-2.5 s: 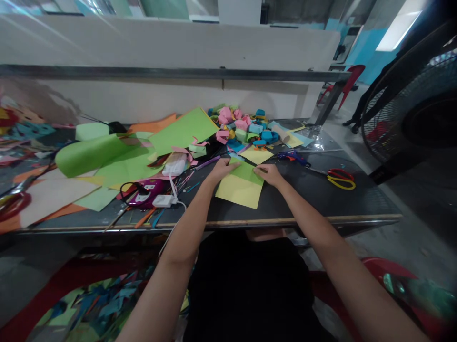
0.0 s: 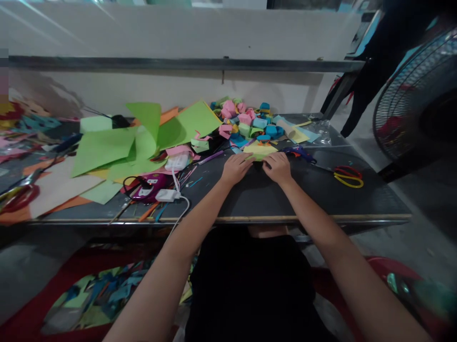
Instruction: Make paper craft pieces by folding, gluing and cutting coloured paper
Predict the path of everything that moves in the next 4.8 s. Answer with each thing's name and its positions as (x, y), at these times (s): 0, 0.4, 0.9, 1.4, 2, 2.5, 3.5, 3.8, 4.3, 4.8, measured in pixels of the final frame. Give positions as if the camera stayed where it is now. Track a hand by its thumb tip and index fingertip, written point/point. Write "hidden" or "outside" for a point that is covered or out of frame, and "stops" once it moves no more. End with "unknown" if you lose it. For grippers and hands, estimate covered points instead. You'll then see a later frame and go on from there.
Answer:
yellow paper square: (258, 151) (256, 155) (255, 156) (253, 157) (250, 154) (253, 156) (253, 154) (255, 153) (254, 150) (258, 154)
left hand: (251, 164)/(255, 160) (249, 165)/(254, 163) (249, 168)/(255, 166) (249, 166)/(255, 166) (244, 162)/(248, 161) (249, 167)/(252, 166) (247, 164)/(250, 163) (248, 161)/(251, 159) (242, 155)/(245, 154) (250, 166)/(254, 165)
right hand: (265, 162)/(260, 162) (261, 166)/(255, 166) (262, 169)/(256, 162) (263, 167)/(258, 162) (279, 161)/(277, 152) (267, 163)/(265, 159) (268, 167)/(268, 173) (272, 161)/(269, 165) (277, 160)/(276, 165) (268, 163)/(264, 163)

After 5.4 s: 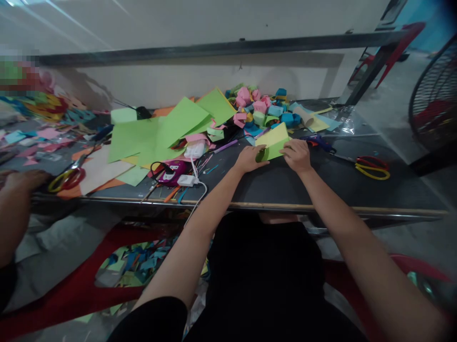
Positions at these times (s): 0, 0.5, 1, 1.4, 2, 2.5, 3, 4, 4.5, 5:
green paper sheet: (273, 151) (274, 153) (273, 177) (271, 173) (271, 162) (266, 161) (271, 150) (274, 146) (279, 146) (286, 153)
yellow paper square: (272, 137) (269, 140) (263, 153) (269, 152) (250, 116) (244, 138) stops
left hand: (268, 162)/(265, 146) (266, 169)/(266, 150) (252, 179)/(263, 185) (251, 179)/(261, 176) (257, 172)/(254, 173) (262, 162)/(265, 154) (258, 160)/(258, 161) (265, 147)/(267, 150) (265, 155)/(270, 154) (270, 164)/(278, 158)
right hand: (283, 149)/(280, 154) (286, 149)/(282, 138) (281, 157)/(271, 159) (290, 160)/(278, 160) (274, 130)/(261, 125) (265, 165)/(265, 162) (276, 158)/(274, 160) (283, 149)/(278, 149) (288, 155)/(287, 160) (298, 159)/(301, 164)

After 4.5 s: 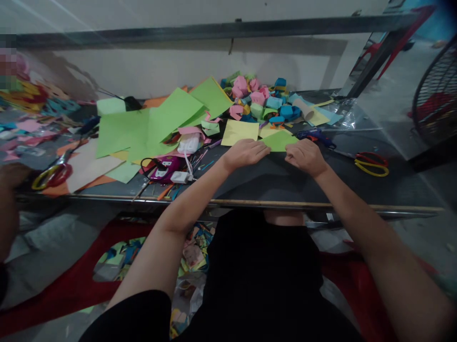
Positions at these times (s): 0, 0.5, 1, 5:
green paper sheet: (278, 142) (285, 148) (288, 133) hidden
left hand: (263, 151)/(268, 150) (267, 161)/(276, 154) (268, 156)/(276, 143) (324, 156)/(300, 179)
right hand: (287, 151)/(286, 156) (297, 155)/(300, 160) (290, 140)/(279, 153) unknown

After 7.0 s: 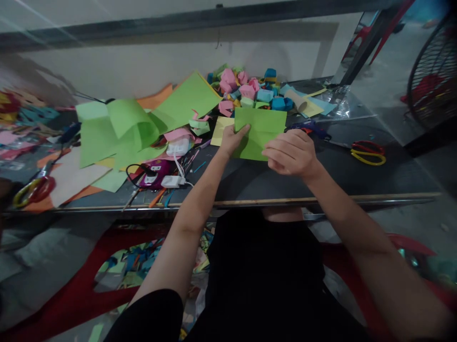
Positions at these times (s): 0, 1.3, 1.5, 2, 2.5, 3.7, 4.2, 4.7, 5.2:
green paper sheet: (258, 133) (251, 147) (255, 166) (256, 158) (255, 167) (260, 165) (266, 167) (252, 152) (250, 155)
left hand: (251, 122)/(248, 128) (256, 143)/(254, 135) (241, 161)/(251, 145) (260, 137)/(257, 140) (263, 143)/(260, 145) (261, 131)/(261, 133) (268, 129)/(264, 134) (257, 127)/(252, 130) (258, 126)/(254, 129)
right hand: (262, 160)/(262, 156) (254, 148)/(251, 125) (257, 143)/(264, 145) (264, 138)/(269, 135) (260, 146)/(264, 145) (267, 130)/(264, 139) (272, 123)/(271, 140) (256, 125)/(260, 130) unknown

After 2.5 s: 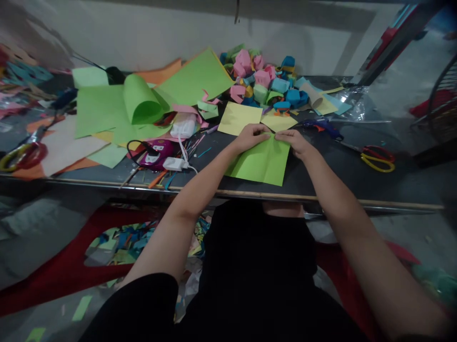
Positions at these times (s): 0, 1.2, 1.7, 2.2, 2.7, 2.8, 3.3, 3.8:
green paper sheet: (261, 160) (267, 158) (276, 160) (264, 143) (260, 145) (260, 146) (268, 139) (265, 156)
left hand: (274, 135)/(269, 138) (275, 121)/(273, 125) (286, 120)/(279, 125) (273, 117)/(266, 120) (275, 115)/(269, 118) (276, 116)/(270, 117) (288, 119)/(279, 121) (284, 121)/(270, 128)
right hand: (270, 138)/(274, 138) (281, 122)/(275, 132) (293, 113)/(286, 132) (274, 113)/(275, 120) unknown

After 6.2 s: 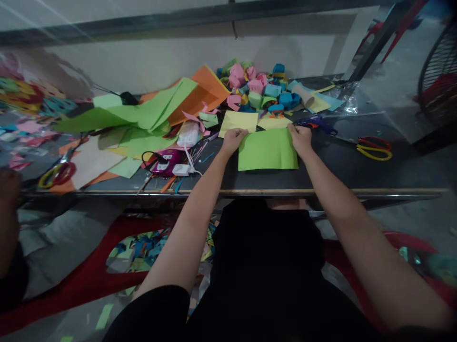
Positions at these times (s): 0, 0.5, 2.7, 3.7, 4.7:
green paper sheet: (266, 149) (266, 151) (267, 137) (267, 123) (247, 115)
left hand: (248, 130)/(246, 137) (248, 130)/(241, 140) (248, 126)/(243, 125) (245, 123)/(241, 133) (235, 122)/(233, 127)
right hand: (286, 121)/(295, 135) (284, 123)/(295, 137) (290, 118)/(296, 133) (296, 115)/(294, 130) (294, 121)/(295, 135)

